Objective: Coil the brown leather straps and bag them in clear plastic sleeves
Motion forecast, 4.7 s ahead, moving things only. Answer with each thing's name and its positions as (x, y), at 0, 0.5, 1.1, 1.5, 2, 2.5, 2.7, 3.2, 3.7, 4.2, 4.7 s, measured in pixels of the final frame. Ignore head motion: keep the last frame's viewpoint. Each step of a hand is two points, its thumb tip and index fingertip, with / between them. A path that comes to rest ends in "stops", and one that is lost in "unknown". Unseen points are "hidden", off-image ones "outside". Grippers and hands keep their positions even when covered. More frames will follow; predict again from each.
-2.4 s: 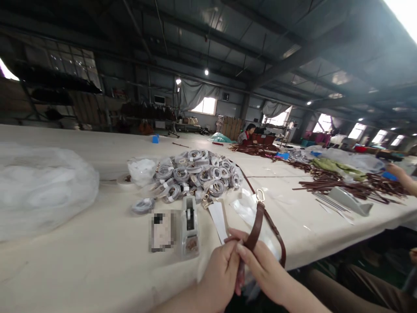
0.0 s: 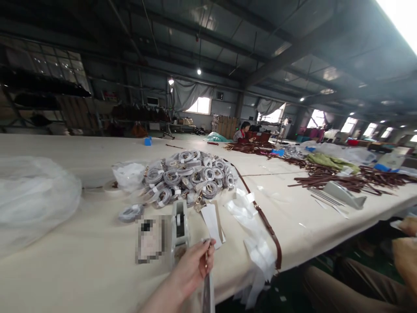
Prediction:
brown leather strap in clear plastic sleeve: (231, 311) (234, 297) (230, 307) (212, 310) (231, 298) (222, 301) (217, 287) (228, 295) (217, 311) (215, 306) outside

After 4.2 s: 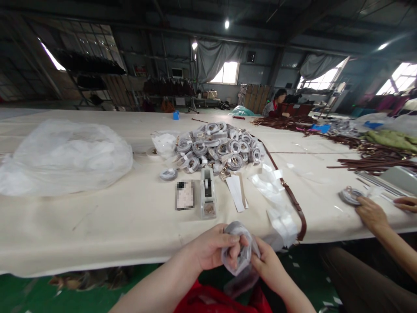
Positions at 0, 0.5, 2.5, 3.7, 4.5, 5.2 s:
brown leather strap in clear plastic sleeve: (237, 250) (244, 271) (231, 257) (238, 255) (235, 259) (235, 252)
left hand: (237, 237)/(246, 247) (249, 255)/(257, 284) (226, 228)/(238, 260) (236, 260)/(237, 252) (235, 243)/(237, 253) (230, 236)/(230, 241)
right hand: (247, 250)/(240, 244) (286, 238)/(273, 224) (243, 259)/(233, 262) (243, 256)/(241, 260) (239, 256)/(240, 268) (235, 266)/(233, 252)

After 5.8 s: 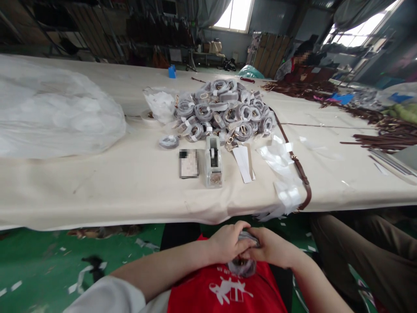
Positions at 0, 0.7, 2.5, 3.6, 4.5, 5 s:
brown leather strap in clear plastic sleeve: (244, 256) (236, 249) hidden (236, 254) (241, 257) (242, 256)
white paper strip: hidden hidden (240, 157) (267, 164) (266, 260) (257, 264)
left hand: (252, 241)/(250, 228) (240, 228)/(241, 234) (243, 236)/(241, 239) (239, 232)/(244, 237) (247, 230)/(246, 243) (248, 231)/(246, 245)
right hand: (247, 258)/(245, 248) (239, 251)/(236, 251) (239, 169)/(240, 169) (277, 178)/(273, 173) (281, 270)/(304, 287) (272, 272)/(287, 292)

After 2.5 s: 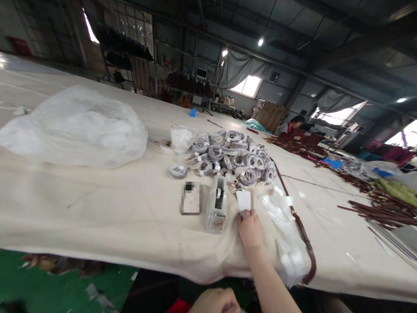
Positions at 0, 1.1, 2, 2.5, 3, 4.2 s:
white paper strip: (244, 203) (271, 218) outside outside outside (247, 307)
left hand: outside (238, 306)/outside (247, 304)/outside (248, 306)/outside (248, 312)/outside (248, 312)/outside
right hand: (242, 216)/(243, 216) (282, 237)/(277, 230) outside outside outside (273, 308)/outside

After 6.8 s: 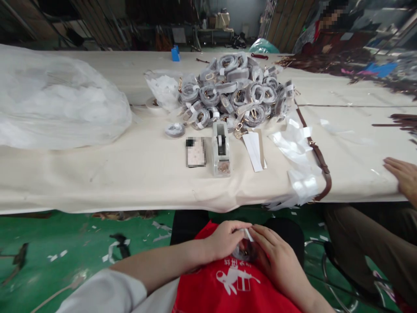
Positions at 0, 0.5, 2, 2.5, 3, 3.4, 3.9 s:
brown leather strap in clear plastic sleeve: (244, 249) (243, 250) (239, 224) (241, 231) (238, 246) (241, 242) (241, 243)
white paper strip: (248, 235) (244, 233) hidden (235, 229) (237, 237) (241, 233) (240, 233)
piece of clear tape: hidden hidden (221, 166) (229, 179) (239, 194) (246, 233) (243, 237)
left hand: (246, 232)/(253, 227) (246, 229)/(250, 227) (227, 229)/(236, 222) (239, 233)/(241, 226) (237, 233)/(241, 226) (240, 230)/(243, 225) (242, 232)/(244, 230)
right hand: (257, 243)/(246, 231) (253, 243)/(242, 232) (221, 168)/(224, 173) unknown

